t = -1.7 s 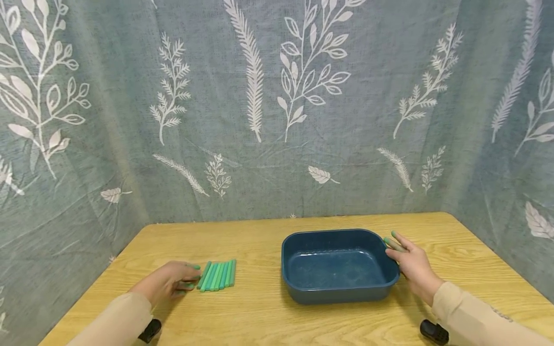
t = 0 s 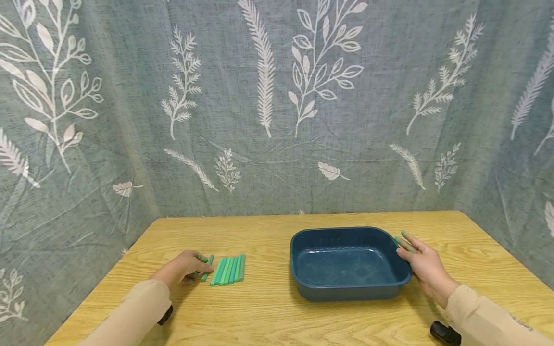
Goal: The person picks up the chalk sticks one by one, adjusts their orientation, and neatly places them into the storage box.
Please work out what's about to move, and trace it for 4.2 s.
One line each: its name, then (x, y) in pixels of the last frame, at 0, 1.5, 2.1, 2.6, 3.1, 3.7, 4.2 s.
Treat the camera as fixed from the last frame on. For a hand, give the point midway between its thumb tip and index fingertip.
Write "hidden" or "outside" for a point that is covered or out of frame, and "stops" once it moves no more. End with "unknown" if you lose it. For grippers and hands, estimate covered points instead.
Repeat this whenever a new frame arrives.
green chalk stick: (207, 268) (208, 258) (228, 257) (245, 255) (270, 255) (304, 249) (319, 246)
left hand: (201, 263) (204, 252) (224, 251) (241, 249) (263, 247) (292, 242) (308, 239)

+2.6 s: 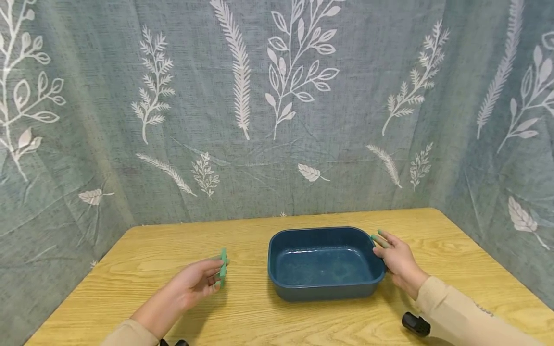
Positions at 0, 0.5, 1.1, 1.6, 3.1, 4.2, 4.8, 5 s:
green chalk stick: (223, 262) (249, 260) (284, 252) (300, 249) (338, 240) (350, 254) (351, 257) (359, 262)
left hand: (219, 256) (243, 252) (272, 246) (289, 243) (328, 235) (341, 251) stops

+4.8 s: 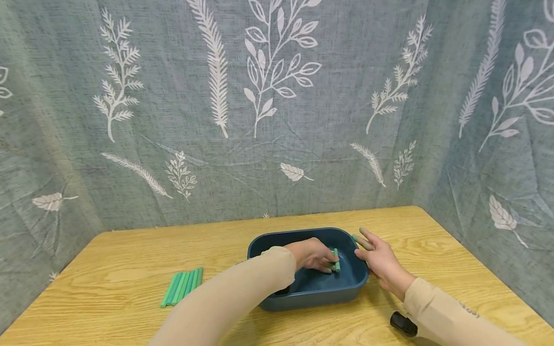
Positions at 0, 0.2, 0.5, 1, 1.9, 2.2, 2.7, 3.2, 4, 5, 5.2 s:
left hand: (327, 257) (326, 255) (322, 245) (302, 229) (256, 238) (247, 240) (230, 245) (217, 247) (194, 256) (161, 263) (159, 266)

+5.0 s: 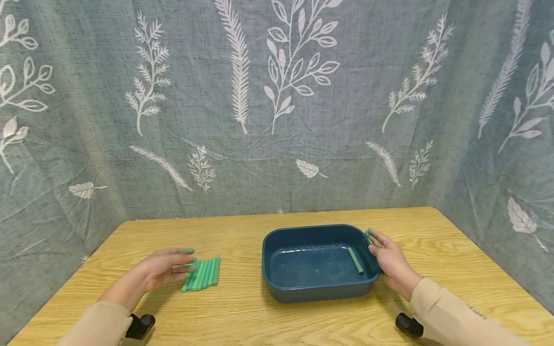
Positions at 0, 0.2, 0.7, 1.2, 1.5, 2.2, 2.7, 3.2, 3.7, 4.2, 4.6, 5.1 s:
green chalk stick: (188, 278) (188, 278) (188, 278) (186, 277) (187, 276) (184, 277) (184, 276) (177, 277) (178, 270) (192, 266) (204, 259) (219, 256)
left hand: (182, 251) (180, 254) (181, 261) (179, 264) (178, 265) (179, 267) (177, 270) (171, 267) (174, 262) (187, 256) (194, 250) (212, 247)

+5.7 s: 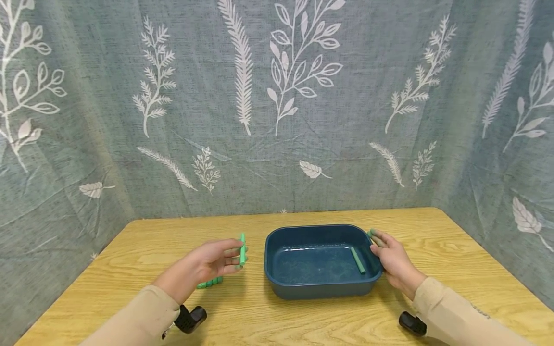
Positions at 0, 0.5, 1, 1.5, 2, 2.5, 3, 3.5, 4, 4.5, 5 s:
green chalk stick: (243, 248) (257, 245) (273, 246) (288, 244) (307, 238) (319, 241) (330, 239) (337, 248) (346, 261) (355, 261) (355, 261)
left hand: (235, 241) (248, 239) (264, 239) (277, 236) (296, 231) (308, 233) (319, 233) (326, 243) (335, 254) (339, 252) (331, 244)

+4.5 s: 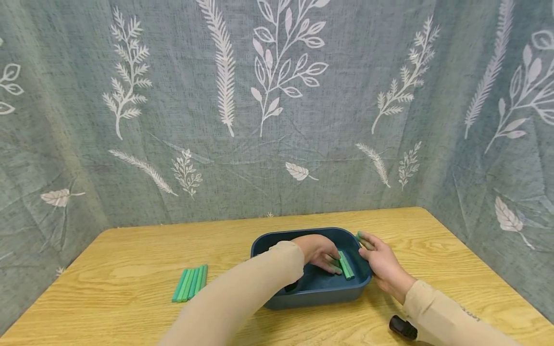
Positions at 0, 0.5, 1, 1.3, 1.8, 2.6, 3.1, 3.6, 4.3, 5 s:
left hand: (327, 256) (319, 248) (300, 234) (284, 236) (256, 240) (221, 249) (198, 252) (178, 256) (168, 265) (172, 276)

